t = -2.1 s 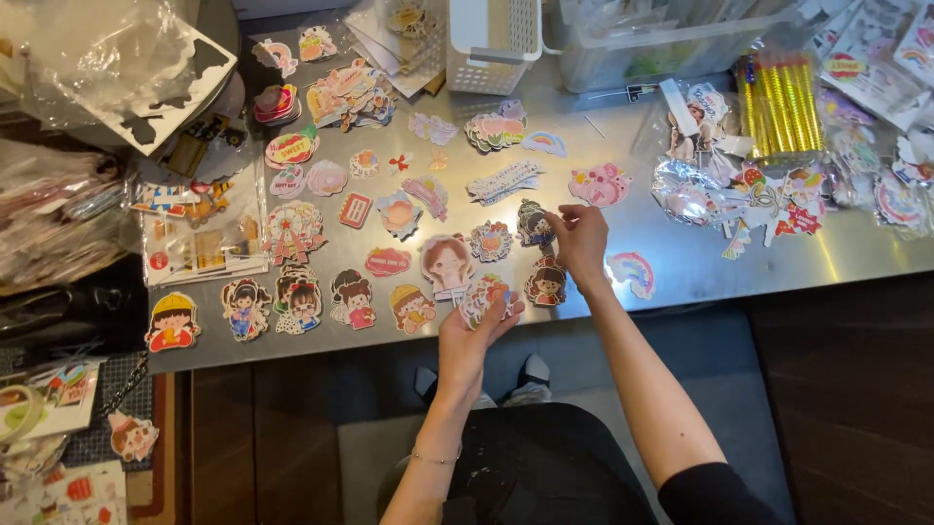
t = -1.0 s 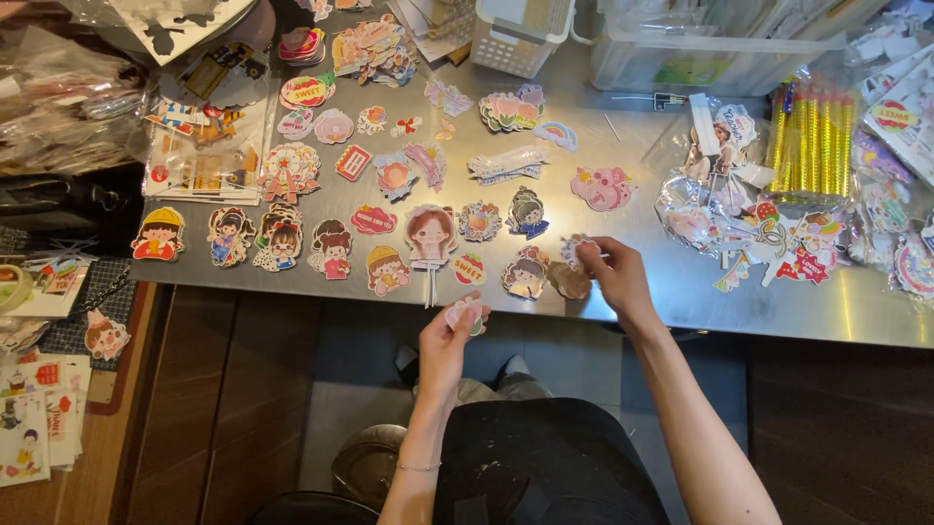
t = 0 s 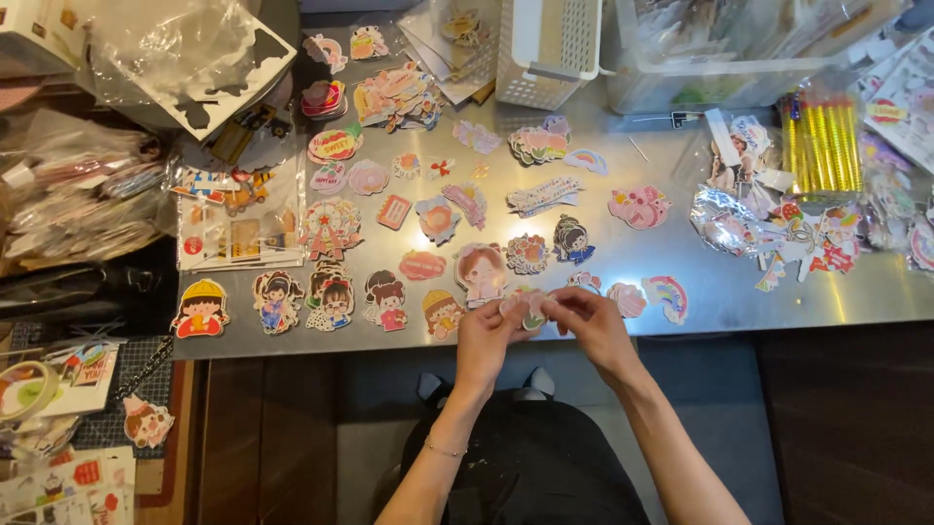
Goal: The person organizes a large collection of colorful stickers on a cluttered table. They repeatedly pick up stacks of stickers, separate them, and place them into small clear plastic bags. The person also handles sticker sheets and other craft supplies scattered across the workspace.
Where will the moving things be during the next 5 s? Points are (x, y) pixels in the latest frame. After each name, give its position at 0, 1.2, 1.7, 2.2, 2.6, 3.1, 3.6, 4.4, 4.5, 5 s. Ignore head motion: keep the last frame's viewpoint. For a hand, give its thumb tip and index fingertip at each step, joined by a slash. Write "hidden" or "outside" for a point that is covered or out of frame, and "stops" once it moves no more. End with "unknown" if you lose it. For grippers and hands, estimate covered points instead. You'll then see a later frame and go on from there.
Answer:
small stack of assorted stickers: (525, 309) (669, 304) (646, 310) (659, 310) (551, 132) (546, 141) stops
clear bag of pink stickers: (725, 220) (725, 220) (725, 220) (725, 220) (725, 220) (725, 220) (725, 217) (735, 227) (680, 244) (499, 346)
left hand: (527, 303)/(527, 298) (649, 294)/(644, 279) (633, 287)/(631, 275) (635, 275)/(624, 257) (567, 155)/(554, 142) (669, 188)/(665, 185) (707, 226)/(699, 222) (723, 220)/(722, 222) (665, 239)/(668, 243) (456, 328)/(461, 344)
right hand: (543, 304)/(544, 300) (680, 299)/(677, 298) (658, 306)/(657, 303) (679, 297)/(681, 300) (625, 171)/(620, 172) (836, 276)/(829, 271) (758, 231)/(776, 203) (783, 222)/(776, 222) (734, 245)/(727, 246) (520, 366)/(506, 332)

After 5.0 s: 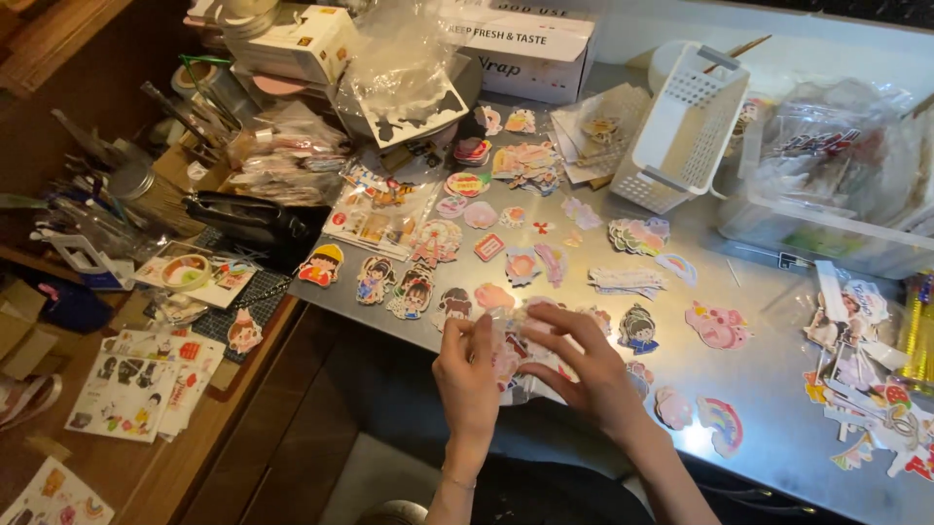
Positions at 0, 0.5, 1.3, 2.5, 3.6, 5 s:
clear bag of pink stickers: (514, 354) (541, 346) (817, 315) (634, 252) hidden hidden
small clear plastic sticker bag: (601, 128) (601, 128) (601, 128) (601, 128) (626, 72) (415, 323)
bunch of cartoon character stickers: (601, 128) (601, 128) (601, 128) (601, 128) (626, 67) (406, 324)
left hand: (485, 321)/(484, 340) (537, 334)/(531, 319) (586, 177)/(583, 177) (596, 173)/(602, 174) (613, 78)/(618, 68) (395, 316)/(400, 308)
right hand: (522, 369)/(520, 332) (578, 320)/(583, 296) (826, 338)/(852, 341) (670, 247)/(664, 252) (886, 412)/outside (442, 314)/(434, 302)

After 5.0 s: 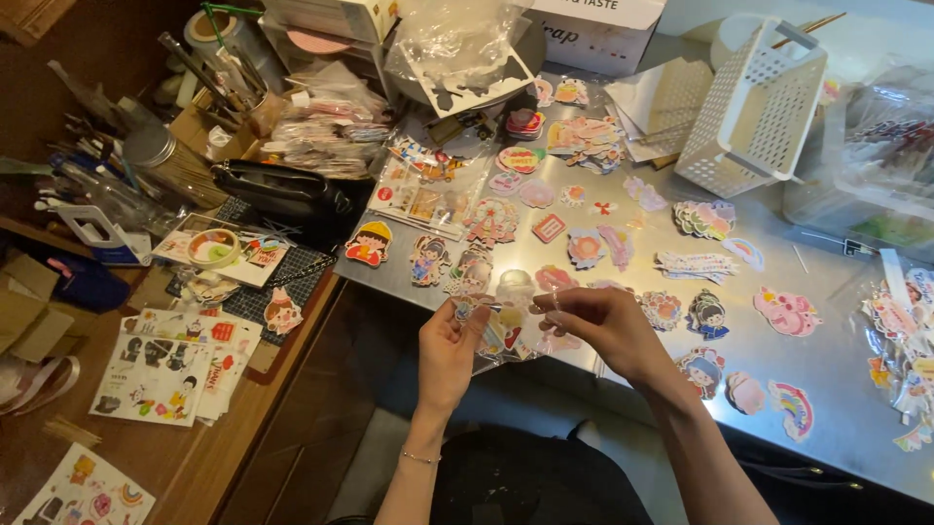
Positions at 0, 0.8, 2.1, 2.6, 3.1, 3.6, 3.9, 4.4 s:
small clear plastic sticker bag: (504, 324) (329, 374) (300, 280) (452, 1) hidden hidden hidden hidden
bunch of cartoon character stickers: (498, 325) (332, 377) (474, 272) (651, 251) (697, 116) (547, 276) (570, 351) (663, 378)
left hand: (478, 315)/(479, 306) (302, 352)/(328, 344) (288, 282)/(294, 284) (431, 26)/(434, 16) (532, 61)/(531, 36) (546, 275)/(555, 268) (588, 355)/(584, 350) (678, 389)/(660, 368)
right hand: (547, 318)/(535, 305) (363, 367)/(351, 356) (482, 287)/(489, 275) (645, 265)/(639, 254) (667, 148)/(666, 143) (546, 293)/(571, 252) (589, 358)/(592, 342) (699, 390)/(693, 380)

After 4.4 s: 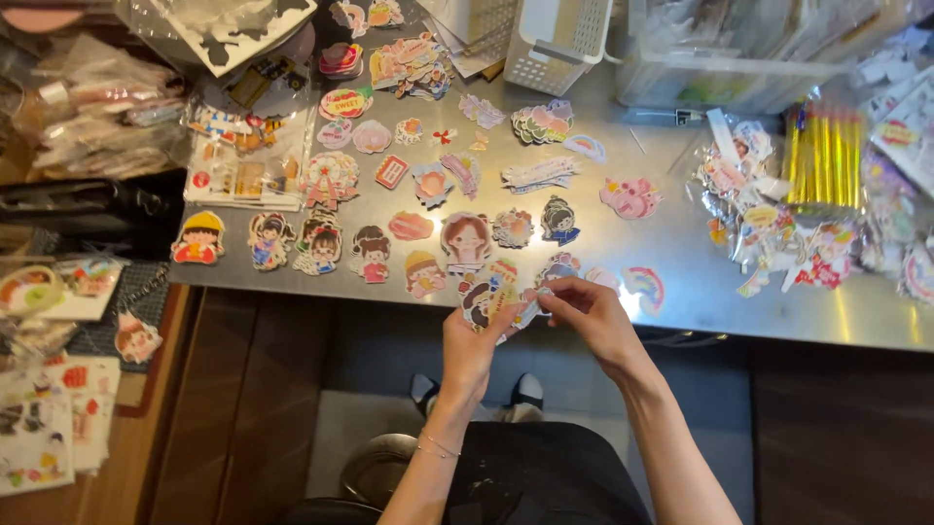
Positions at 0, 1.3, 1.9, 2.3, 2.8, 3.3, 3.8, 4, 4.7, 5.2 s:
bunch of cartoon character stickers: (496, 299) (342, 109) (337, 104) (326, 102) (392, 173) (451, 224) (494, 244) (476, 234) (468, 247) (537, 249)
small yellow sticker: hidden (365, 98) (397, 86) hidden hidden hidden hidden hidden hidden hidden
dark blue cartoon girl sticker: hidden hidden hidden hidden (432, 183) (561, 219) (553, 210) stops
left hand: (517, 304)/(503, 288) (349, 102)/(354, 97) (329, 98)/(334, 92) (319, 94)/(318, 88) (385, 166)/(389, 162) (452, 217)/(449, 206) (497, 229)/(501, 218) (476, 228)/(482, 217) (468, 240)/(477, 232) (539, 231)/(538, 234)
right hand: (540, 299)/(538, 290) (347, 96)/(364, 86) (396, 71)/(402, 71) (416, 28)/(437, 14) (437, 179)/(441, 180) (577, 223)/(591, 218) (522, 248)/(528, 237) (533, 238)/(538, 227) (494, 249)/(503, 236) (538, 254)/(556, 235)

